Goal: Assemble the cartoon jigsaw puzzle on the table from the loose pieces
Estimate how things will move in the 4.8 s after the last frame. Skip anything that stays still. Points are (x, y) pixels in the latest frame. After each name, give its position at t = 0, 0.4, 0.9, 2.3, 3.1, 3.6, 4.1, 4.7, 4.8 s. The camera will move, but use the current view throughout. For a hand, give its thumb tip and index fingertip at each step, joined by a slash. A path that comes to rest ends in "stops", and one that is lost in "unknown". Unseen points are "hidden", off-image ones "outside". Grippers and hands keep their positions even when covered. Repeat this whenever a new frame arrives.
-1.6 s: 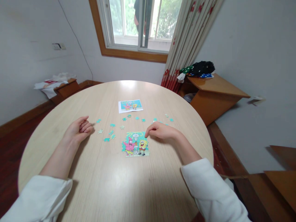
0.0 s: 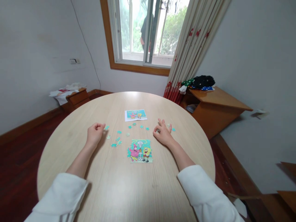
partly assembled cartoon jigsaw puzzle: (140, 150) (140, 150) (140, 150) (144, 152) (147, 152) (148, 151) (149, 150) (148, 147) (149, 147)
left hand: (105, 124)/(103, 128) (101, 126)/(103, 124) (106, 129)/(106, 122) stops
right hand: (155, 132)/(155, 133) (155, 131)/(154, 132) (154, 130)/(154, 132) (146, 146)/(138, 151) (148, 148)/(142, 152) (142, 160)/(137, 146) (142, 153)/(138, 140) (152, 160)/(141, 160) (152, 161)/(141, 159)

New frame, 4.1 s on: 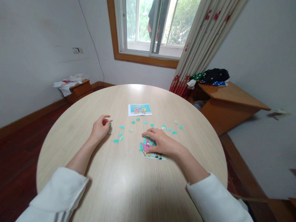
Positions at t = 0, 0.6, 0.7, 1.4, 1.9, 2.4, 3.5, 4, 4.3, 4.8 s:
left hand: (110, 122)/(111, 118) (108, 121)/(109, 118) (107, 121)/(109, 118) (108, 121)/(109, 119) (108, 121)/(109, 118) (108, 121)/(109, 119) (102, 117)/(103, 114) (98, 118)/(109, 119) (95, 118)/(105, 119) (100, 121)/(104, 121)
right hand: (146, 151)/(142, 137) (156, 160)/(144, 158) (156, 160)/(144, 157) (154, 160)/(143, 157) (150, 135)/(145, 134) (147, 166)/(140, 136) (161, 125)/(157, 119) (159, 126)/(156, 121) (162, 126)/(157, 120) (163, 126)/(159, 120)

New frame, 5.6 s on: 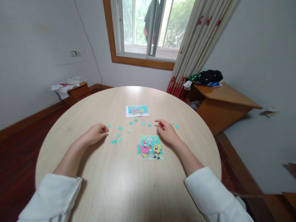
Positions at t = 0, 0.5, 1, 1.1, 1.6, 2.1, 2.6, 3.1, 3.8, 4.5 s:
pale green puzzle piece: (108, 133) (107, 133) (129, 131) (132, 134) (136, 142) (140, 151) (139, 158) stops
left hand: (110, 135)/(108, 133) (109, 134)/(105, 133) (131, 133)/(129, 130) (134, 136)/(131, 133) (138, 141)/(130, 136) (143, 153)/(136, 151) (142, 161)/(136, 157) (141, 162)/(136, 157) (136, 155)/(138, 155) (137, 157)/(140, 156)
right hand: (158, 128)/(154, 122) (152, 150)/(144, 155) (149, 150)/(137, 145) (149, 148)/(137, 138) (148, 150)/(136, 139) (146, 147)/(142, 147) (148, 141)/(144, 140) (149, 137)/(146, 137) stops

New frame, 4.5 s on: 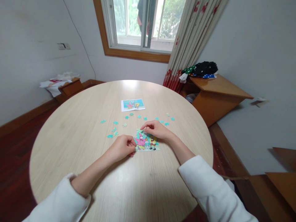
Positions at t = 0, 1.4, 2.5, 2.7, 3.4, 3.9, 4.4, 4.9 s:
left hand: (134, 150)/(136, 148) (137, 148)/(132, 148) (128, 153)/(138, 154) (128, 150)/(138, 150) (129, 152)/(138, 154) (129, 144)/(138, 145) (129, 142)/(136, 141) (129, 141)/(134, 141)
right hand: (145, 131)/(141, 132) (145, 132)/(140, 133) (146, 127)/(142, 129) (146, 127)/(142, 129) (146, 127)/(142, 128) (146, 127)/(142, 129) (146, 128)/(142, 129) (148, 124)/(144, 126)

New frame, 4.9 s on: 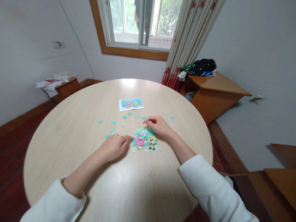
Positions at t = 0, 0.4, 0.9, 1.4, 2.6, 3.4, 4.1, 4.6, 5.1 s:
right hand: (147, 124)/(143, 125) (160, 112)/(156, 111) (173, 108)/(170, 104) (171, 109)/(168, 105) (165, 110)/(160, 110) (164, 111)/(159, 110) (163, 111)/(158, 111) (176, 109)/(173, 107) (168, 106)/(166, 103)

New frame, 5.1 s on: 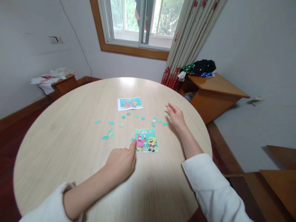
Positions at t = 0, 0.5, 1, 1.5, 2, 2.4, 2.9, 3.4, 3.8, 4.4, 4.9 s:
turquoise puzzle piece: (98, 121) (98, 121) (98, 121) (98, 121) (99, 122) (97, 122) (98, 122) (103, 117) (116, 120) (137, 124) (138, 124)
left hand: (131, 154)/(132, 140) (131, 151)/(134, 140) (117, 136)/(120, 130) (92, 123)/(95, 122) (100, 122)/(98, 121) (99, 122)/(97, 122) (98, 121)/(96, 122) (102, 116)/(105, 118) (132, 130)/(135, 130) (127, 129)/(131, 128) (124, 133)/(135, 127)
right hand: (168, 107)/(166, 103) (145, 118)/(144, 110) (143, 121)/(140, 114) stops

